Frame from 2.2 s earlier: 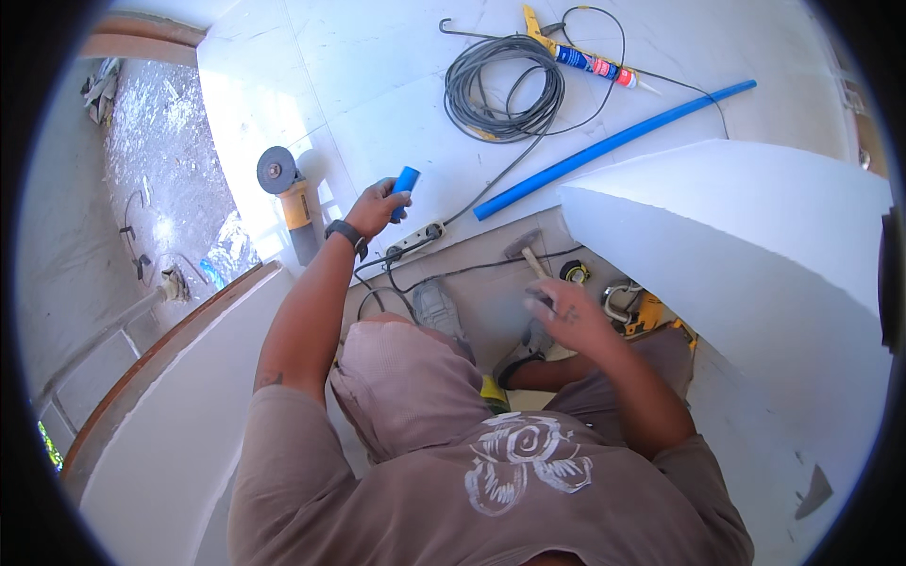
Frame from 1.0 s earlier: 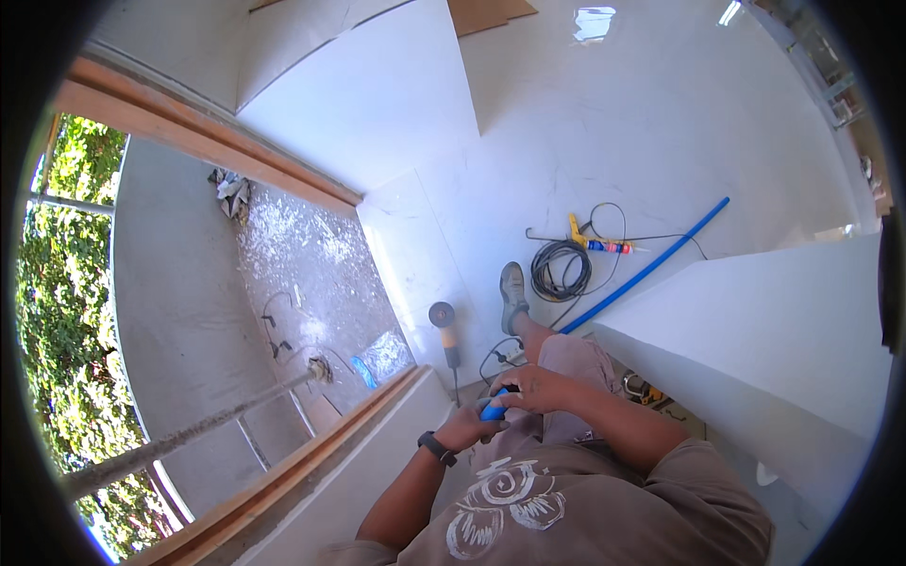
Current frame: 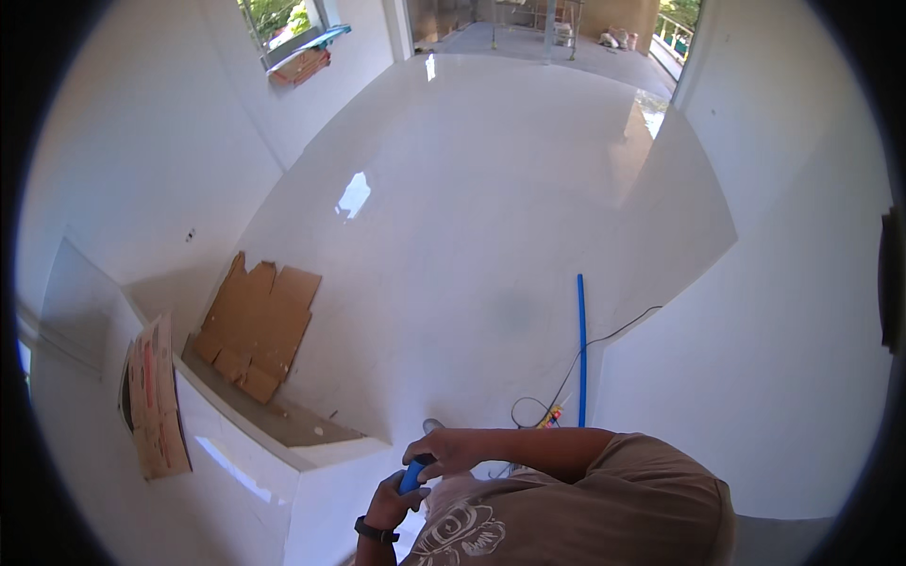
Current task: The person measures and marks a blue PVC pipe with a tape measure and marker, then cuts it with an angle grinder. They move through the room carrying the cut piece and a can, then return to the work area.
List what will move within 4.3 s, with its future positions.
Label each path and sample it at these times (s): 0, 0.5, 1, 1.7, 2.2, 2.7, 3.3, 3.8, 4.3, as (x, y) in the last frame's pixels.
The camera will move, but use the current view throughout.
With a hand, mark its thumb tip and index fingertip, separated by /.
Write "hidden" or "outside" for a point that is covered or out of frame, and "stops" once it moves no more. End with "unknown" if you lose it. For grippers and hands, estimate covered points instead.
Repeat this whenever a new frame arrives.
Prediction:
short blue PVC pipe piece: (412, 477) (423, 277) (488, 148) (569, 75) (499, 117) (540, 76) (567, 62) (583, 54) (607, 39)
left hand: (430, 492)/(423, 486) (430, 295)/(419, 282) (495, 155)/(484, 154) (564, 76)/(561, 75) (505, 116)/(498, 123) (542, 77)/(537, 78) (566, 76)/(560, 76) (586, 55)/(583, 56) (609, 38)/(607, 40)
right hand: (425, 480)/(414, 465) (431, 272)/(432, 271) (493, 138)/(495, 145) (569, 71)/(571, 80) (599, 67)/(601, 70) (626, 118)/(628, 121) (639, 108)/(640, 110) (640, 87)/(641, 90) (646, 84)/(647, 87)

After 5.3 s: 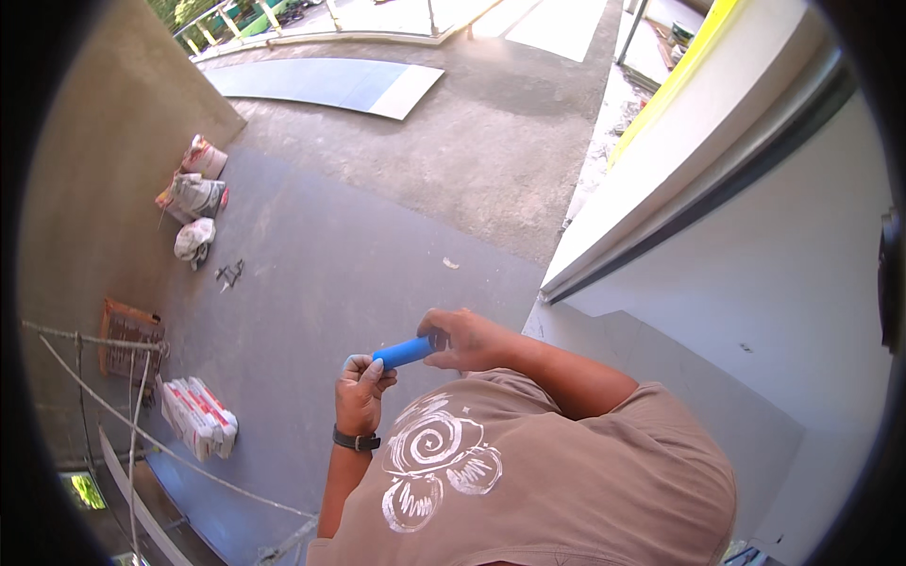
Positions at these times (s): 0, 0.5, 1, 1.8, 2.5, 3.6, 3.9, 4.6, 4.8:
short blue PVC pipe piece: (405, 352) (411, 145) (494, 51) (579, 15) (639, 9) outside outside outside outside
left hand: (375, 362)/(373, 354) (388, 146)/(387, 148) (480, 47)/(482, 50) (574, 11)/(574, 15) (638, 5)/(635, 7) outside outside outside outside
right hand: (431, 363)/(425, 336) (430, 144)/(434, 146) (507, 54)/(511, 55) (614, 78)/(616, 85) (669, 102)/(672, 106) (701, 69)/(702, 73) (702, 51)/(703, 55) (694, 46)/(694, 48) (695, 47)/(694, 50)

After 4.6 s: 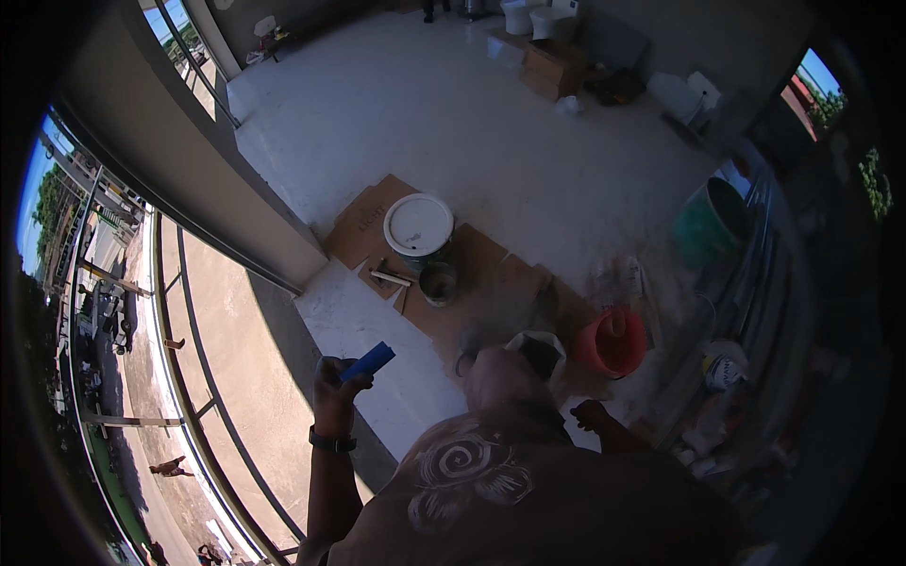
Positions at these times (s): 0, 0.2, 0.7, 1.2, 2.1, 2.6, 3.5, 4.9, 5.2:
short blue PVC pipe piece: (368, 364) (378, 307) (380, 305) (412, 161) (361, 69) (346, 42) (358, 20) outside outside
left hand: (367, 377)/(347, 369) (381, 323)/(365, 321) (387, 297)/(369, 314) (411, 158)/(406, 165) (392, 105)/(385, 111) (347, 42)/(343, 44) (358, 19)/(355, 21) outside outside
right hand: (568, 413)/(574, 420) (562, 393)/(566, 399) (583, 224)/(589, 228) (587, 207)/(590, 212) (458, 43)/(463, 47) (465, 52)/(471, 54) (436, 14)/(440, 16) outside (514, 6)/(516, 8)

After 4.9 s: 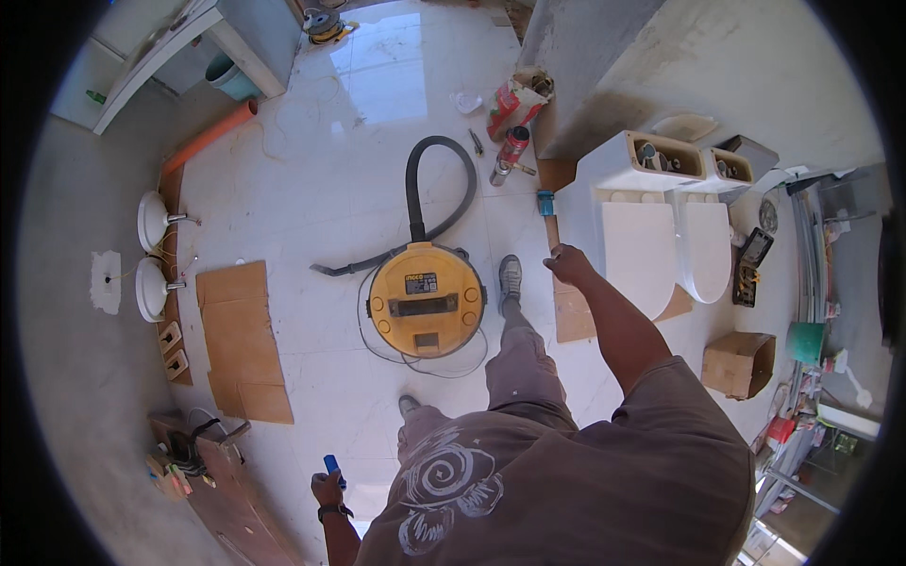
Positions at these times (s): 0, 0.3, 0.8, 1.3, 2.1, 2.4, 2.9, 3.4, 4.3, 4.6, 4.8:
short blue PVC pipe piece: (334, 471) (356, 480) (395, 493) (433, 502) (463, 443) (582, 436) (678, 445) (747, 429) (789, 423) (784, 431) (774, 430)
gas can with torch head: (501, 171) (501, 171) (502, 177) (552, 271) (581, 505) (580, 548) (594, 554) (649, 539) (722, 509) (729, 505) (740, 506)
left hand: (337, 472)/(329, 478) (451, 524)/(439, 532) (487, 518)/(474, 530) (437, 490)/(426, 495) (474, 448)/(455, 448) (584, 446)/(569, 439) (678, 452)/(673, 443) (744, 437)/(741, 429) (788, 427)/(787, 422) (783, 436)/(782, 429) (774, 433)/(774, 427)
right hand: (544, 263)/(554, 255) (519, 191)/(521, 186) (513, 183)/(513, 182) (572, 278)/(576, 269) (597, 527)/(596, 530) (582, 557)/(574, 560) (593, 562)/(583, 565) (655, 537)/(647, 541) (725, 511)/(721, 513) (731, 508)/(729, 510) (740, 512)/(738, 512)

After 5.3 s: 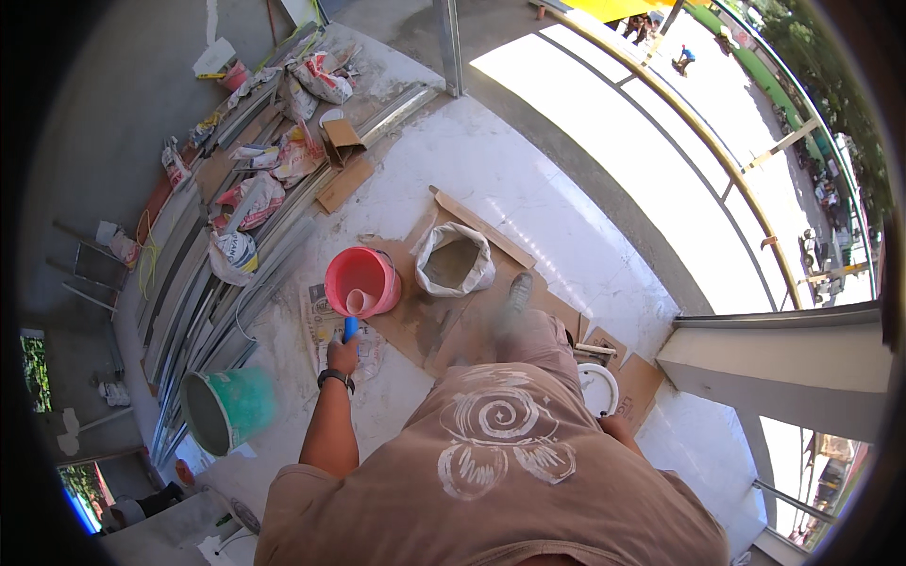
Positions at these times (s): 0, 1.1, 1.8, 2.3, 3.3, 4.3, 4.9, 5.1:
short blue PVC pipe piece: (350, 331) (400, 219) (316, 63) (322, 33) (329, 2) outside outside outside
gas can with torch head: hidden (512, 98) (398, 18) (431, 15) hidden hidden outside outside
left hand: (359, 335)/(354, 342) (401, 208)/(395, 226) (322, 59)/(318, 69) (329, 80)/(325, 89) outside/(330, 7) outside outside outside
right hand: (596, 423)/(601, 427) (521, 89)/(534, 96) (404, 12)/(412, 14) (433, 9)/(441, 12) outside outside outside outside

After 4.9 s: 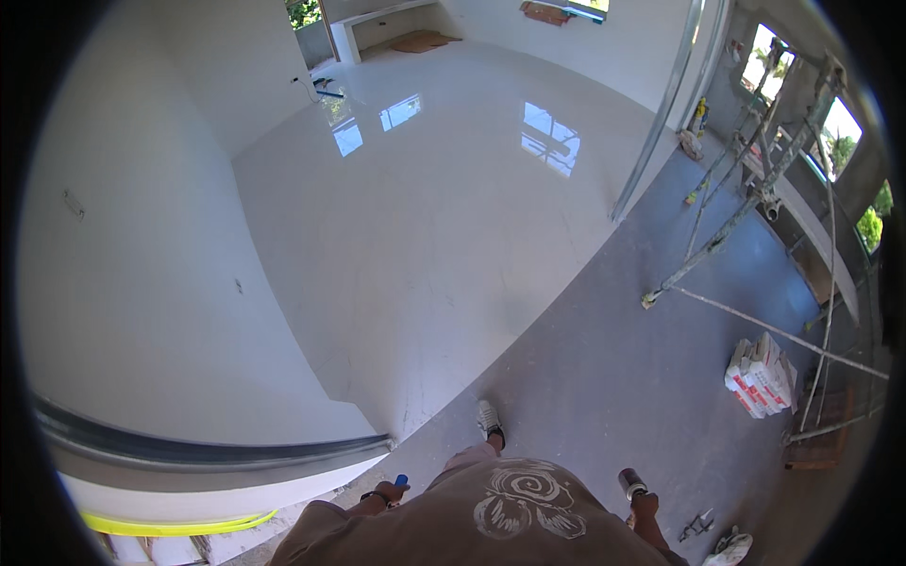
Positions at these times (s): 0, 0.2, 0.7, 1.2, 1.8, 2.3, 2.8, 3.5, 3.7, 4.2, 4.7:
short blue PVC pipe piece: (401, 483) (405, 408) (402, 302) (401, 209) (381, 137) (378, 106) (359, 82) (351, 66) (342, 59) (346, 68) (318, 57)
gas can with torch head: (631, 484) (622, 425) (578, 271) (532, 166) (487, 109) (462, 81) (439, 64) (416, 49) (407, 47) (388, 43) (358, 40)
left hand: (412, 484)/(397, 493) (415, 411)/(403, 423) (410, 296)/(399, 312) (405, 203)/(398, 216) (384, 132)/(379, 142) (380, 102)/(375, 110) (362, 79)/(359, 85) (354, 64)/(353, 68) (345, 57)/(342, 61) (349, 64)/(348, 70) (320, 55)/(319, 59)
right hand: (636, 494)/(643, 498) (606, 468)/(614, 471) (588, 318)/(595, 320) (541, 167)/(549, 171) (498, 128)/(505, 132) (466, 80)/(471, 81) (450, 84)/(456, 86) (417, 47)/(422, 48) (413, 52)/(417, 54) (390, 41)/(393, 41) (360, 37)/(362, 37)

